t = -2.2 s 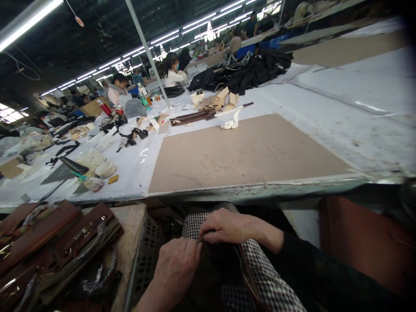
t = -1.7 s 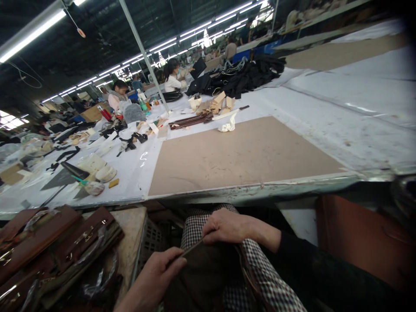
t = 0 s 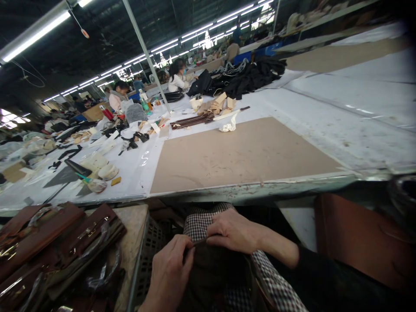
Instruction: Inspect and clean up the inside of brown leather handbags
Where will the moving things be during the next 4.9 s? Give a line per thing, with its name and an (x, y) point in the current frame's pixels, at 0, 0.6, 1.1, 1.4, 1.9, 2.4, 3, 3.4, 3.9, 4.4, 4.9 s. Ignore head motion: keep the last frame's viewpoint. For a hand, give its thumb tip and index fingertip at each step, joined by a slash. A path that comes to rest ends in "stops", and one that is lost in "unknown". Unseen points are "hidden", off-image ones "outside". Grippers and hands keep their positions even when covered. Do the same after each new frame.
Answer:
olive and brown leather handbag: (218, 280) (220, 277) (217, 279) (219, 279) (229, 268) (223, 266) (230, 272) (230, 267) (231, 267) (232, 271) (234, 276)
left hand: (188, 249)/(193, 252) (187, 249)/(191, 252) (196, 254)/(201, 253) (197, 254)/(207, 261) (217, 232)/(218, 225) (218, 232)/(215, 231) (215, 270)/(220, 240) (217, 243)/(214, 243) (222, 244)/(216, 250) (223, 243)/(218, 248) (237, 255)/(248, 252)
right hand: (207, 242)/(215, 243) (206, 241)/(214, 243) (207, 242)/(213, 244) (212, 243)/(216, 246) (218, 217)/(220, 209) (261, 265)/(258, 227) (263, 268)/(250, 237) (255, 251)/(253, 249) (257, 248)/(251, 246) (254, 257)/(257, 264) (264, 291)/(263, 284)

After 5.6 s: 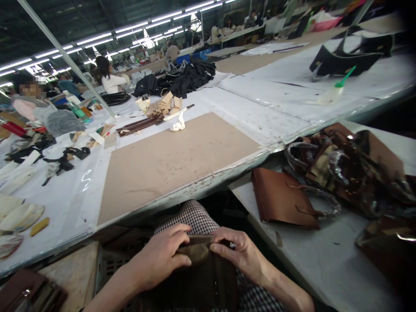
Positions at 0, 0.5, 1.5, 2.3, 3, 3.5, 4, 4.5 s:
olive and brown leather handbag: (195, 279) (194, 277) (194, 274) (190, 279) (190, 284) (182, 286) (182, 287) (183, 290)
left hand: (189, 262)/(188, 255) (187, 256)/(188, 261) (187, 241)/(181, 251) (183, 245)/(175, 251) (181, 251)/(171, 241) (160, 267)/(164, 257) (163, 268)/(163, 273) (158, 269)/(157, 281)
right hand: (212, 245)/(214, 251) (210, 249)/(210, 253) (209, 243)/(210, 243) (206, 242)/(210, 257) (205, 246)/(214, 265) (186, 257)/(193, 268) (188, 261)/(165, 264) (168, 264)/(174, 272)

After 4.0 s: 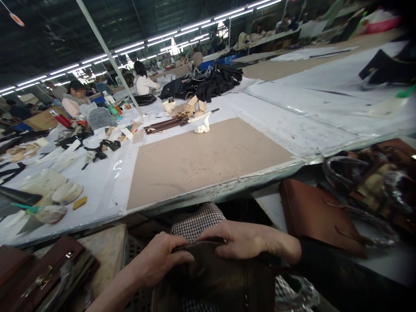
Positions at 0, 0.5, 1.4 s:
olive and brown leather handbag: (214, 279) (214, 283) (211, 290)
left hand: (194, 258)/(193, 263) (189, 257)/(187, 269) (181, 261)/(178, 270)
right hand: (221, 256)/(198, 253) (198, 256)/(203, 264) (185, 261)/(183, 260)

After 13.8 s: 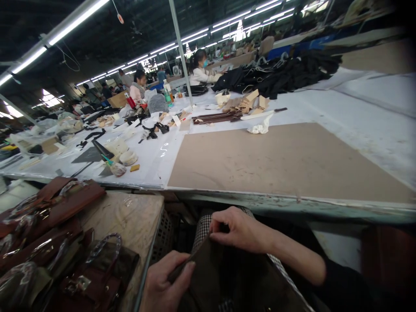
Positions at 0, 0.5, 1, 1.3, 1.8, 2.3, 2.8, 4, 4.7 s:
olive and brown leather handbag: (234, 279) (237, 283) (233, 280) (235, 276) (233, 283) (236, 287) (240, 273) (267, 285) (266, 287)
left hand: (194, 264)/(197, 266) (206, 266)/(204, 260) (204, 264)/(203, 260) (203, 261)/(204, 265) (212, 250)/(214, 262) (204, 278)/(210, 255) (228, 240)/(234, 237) (251, 256)/(248, 251) (248, 252)/(234, 249)
right hand: (215, 235)/(217, 236) (230, 240)/(233, 243) (226, 237)/(231, 240) (227, 234)/(230, 234) (226, 238)/(217, 239) (228, 244)/(220, 245) (250, 250)/(237, 219) unknown

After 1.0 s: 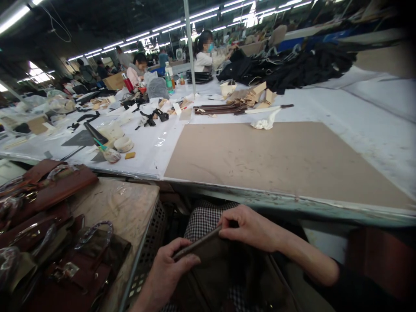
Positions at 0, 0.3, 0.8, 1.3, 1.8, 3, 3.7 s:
olive and brown leather handbag: (228, 276) (229, 272) (227, 279) (231, 284) (235, 270) (262, 283) (261, 285)
left hand: (199, 258)/(197, 254) (198, 255)/(198, 258) (208, 246)/(209, 257) (198, 275)/(205, 251) (224, 236)/(231, 233) (248, 254)/(245, 248) (244, 249)/(231, 245)
right hand: (223, 233)/(227, 236) (224, 229)/(227, 230) (223, 234)/(213, 234) (224, 240)/(216, 240) (249, 248)/(237, 216) unknown

